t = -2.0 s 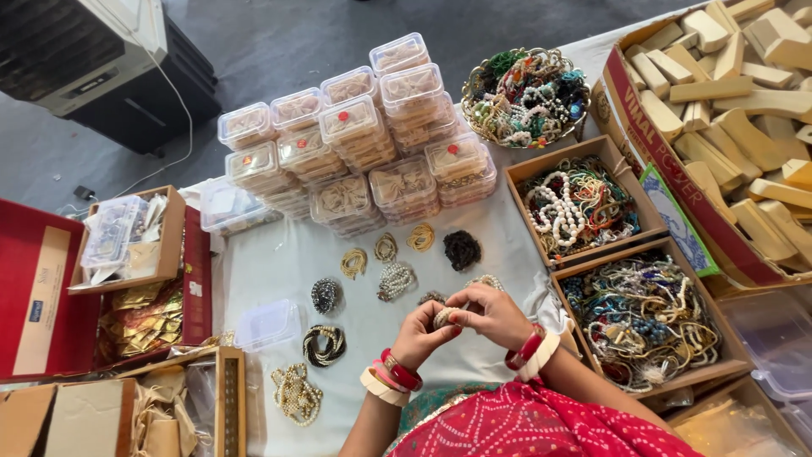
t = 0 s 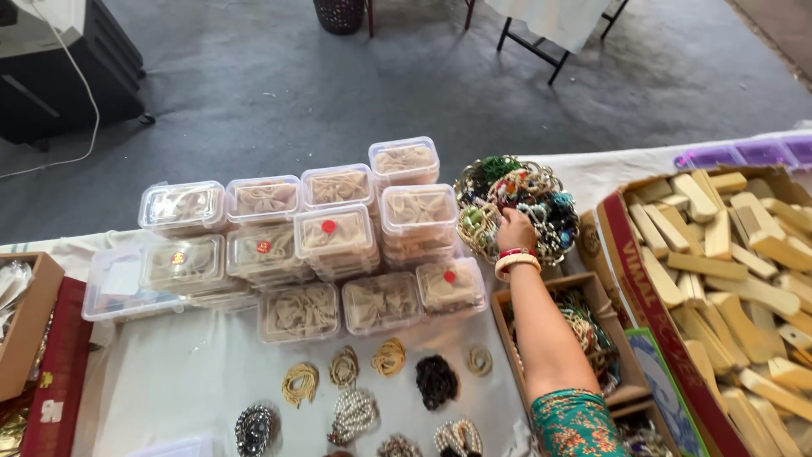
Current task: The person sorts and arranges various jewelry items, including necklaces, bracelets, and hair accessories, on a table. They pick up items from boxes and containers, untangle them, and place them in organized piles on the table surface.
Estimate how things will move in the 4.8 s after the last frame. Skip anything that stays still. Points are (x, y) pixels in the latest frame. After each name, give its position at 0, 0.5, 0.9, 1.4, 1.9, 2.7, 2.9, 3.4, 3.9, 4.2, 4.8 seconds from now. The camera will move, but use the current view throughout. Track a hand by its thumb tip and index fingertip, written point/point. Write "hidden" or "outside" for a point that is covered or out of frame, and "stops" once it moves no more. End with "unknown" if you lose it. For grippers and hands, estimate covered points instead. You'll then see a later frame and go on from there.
pale pink bead necklace: hidden (526, 201) (613, 273) (504, 421) (491, 434) outside outside outside outside outside outside
right hand: (502, 219)/(505, 211) (531, 206)/(538, 199) (656, 223)/(653, 214) (589, 448)/(582, 427) (640, 402)/(643, 392) outside (552, 455)/(548, 443) outside outside outside outside

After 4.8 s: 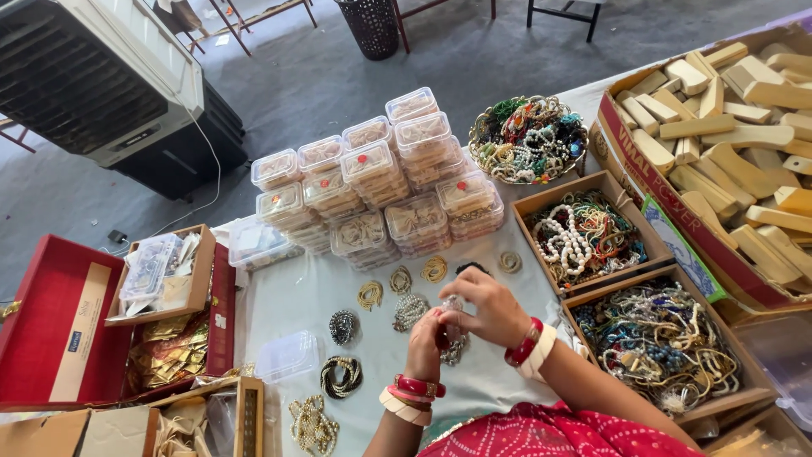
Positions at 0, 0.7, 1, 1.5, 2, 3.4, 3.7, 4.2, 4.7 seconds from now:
pale pink bead necklace: (450, 317) (460, 343) (460, 345) (449, 343) (449, 332) (338, 289) stops
left hand: (437, 314)/(452, 315) (440, 319)/(455, 316) (441, 334)/(460, 331) (436, 333)/(452, 331) (452, 342)/(445, 323) (327, 291)/(329, 289) (317, 295)/(311, 294) (351, 301)/(321, 299) (355, 288)/(323, 280)
right hand: (446, 313)/(443, 296) (448, 316)/(448, 318) (456, 322)/(461, 332) (457, 362)/(451, 345) (459, 354)/(452, 321) (480, 329)/(470, 297) (481, 325)/(473, 294) (480, 326)/(468, 297) (476, 326)/(466, 301)

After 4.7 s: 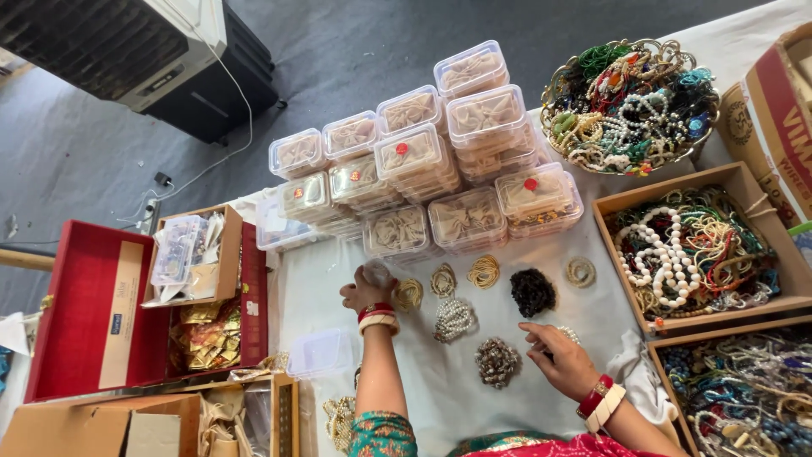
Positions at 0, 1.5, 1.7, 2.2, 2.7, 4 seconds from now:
thin white and pink bead strand: hidden (646, 155) (621, 255) (519, 363) (467, 378) (497, 391)
left hand: (393, 280)/(359, 268) (399, 301)/(387, 293) (453, 313)/(451, 291) (499, 386)/(513, 375) (439, 375)/(446, 346) (486, 358)/(497, 373)
right hand: (532, 354)/(523, 325) (658, 133)/(657, 129) (623, 228)/(616, 218) (544, 354)/(537, 349) (502, 422)/(503, 413) (512, 404)/(513, 387)

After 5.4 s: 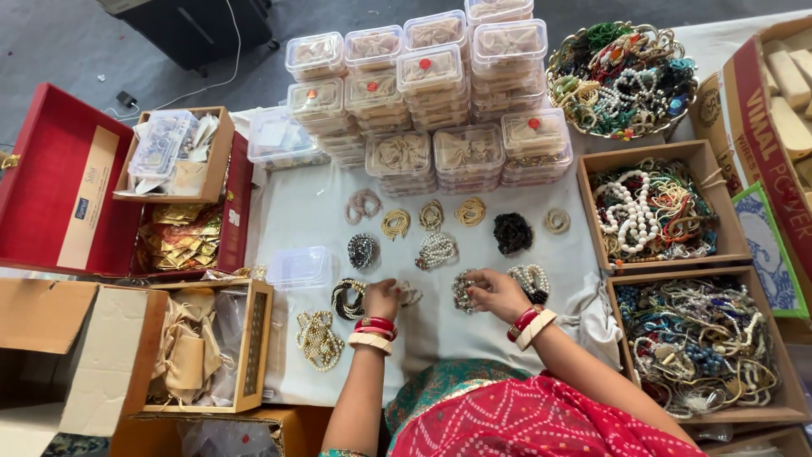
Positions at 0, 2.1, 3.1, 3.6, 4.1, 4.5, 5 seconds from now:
cream pearl necklace: hidden hidden (571, 228) (541, 263) (519, 289) (493, 247) (498, 249)
right hand: (472, 290)/(466, 278) (583, 89)/(585, 84) (560, 202)/(567, 195) (552, 253)/(549, 250) (542, 275)/(541, 274) (518, 289)/(526, 284) (518, 266)/(519, 271)

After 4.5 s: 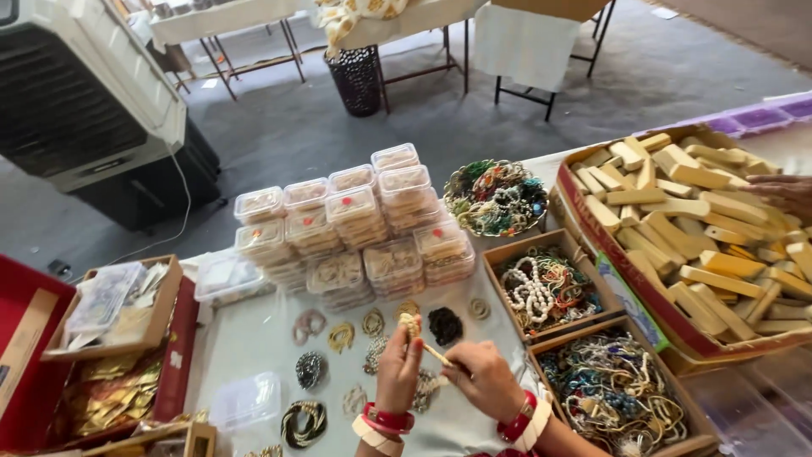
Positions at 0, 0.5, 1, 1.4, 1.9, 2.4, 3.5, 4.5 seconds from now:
cream pearl necklace: (416, 336) (423, 338) (423, 336) (408, 357) (439, 358) (436, 372) (423, 391) outside
left hand: (420, 340)/(418, 321) (405, 343)/(416, 336) (397, 336)/(406, 323) (391, 343)/(392, 334) (433, 354)/(444, 357) (420, 361)/(437, 355) (423, 399)/(426, 383) outside
right hand: (443, 370)/(450, 365) (443, 352)/(447, 357) (454, 352)/(460, 347) (453, 373)/(459, 368) (439, 384)/(445, 376) (442, 367)/(440, 336) (432, 398)/(427, 380) (441, 415)/(435, 405)

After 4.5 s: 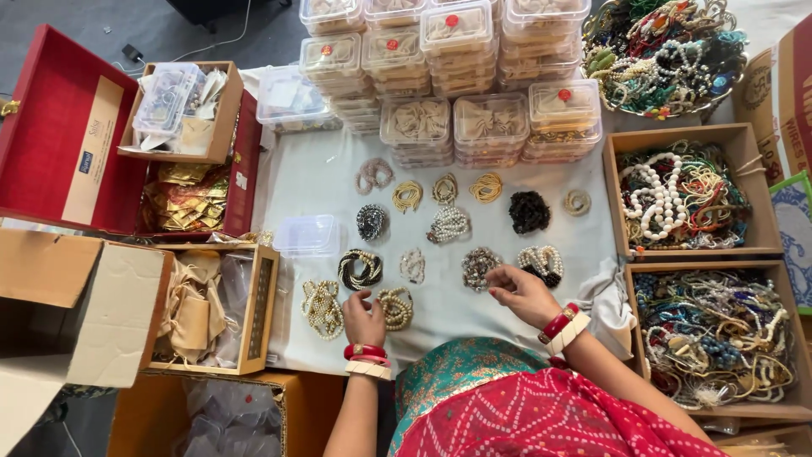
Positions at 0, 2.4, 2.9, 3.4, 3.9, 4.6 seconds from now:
cream and gold multi-strand bracelet: hidden (617, 147) (503, 271) (508, 257) (500, 282) (542, 259)
left hand: (376, 301)/(366, 295) (467, 259)/(449, 238) (471, 243)/(517, 254) (485, 266)/(496, 270) (496, 273)/(501, 267) (494, 294)/(484, 279)
right hand: (493, 292)/(488, 281) (649, 122)/(646, 103) (526, 254)/(512, 251) (542, 240)/(539, 236) (526, 267)/(488, 260) (539, 255)/(540, 244)

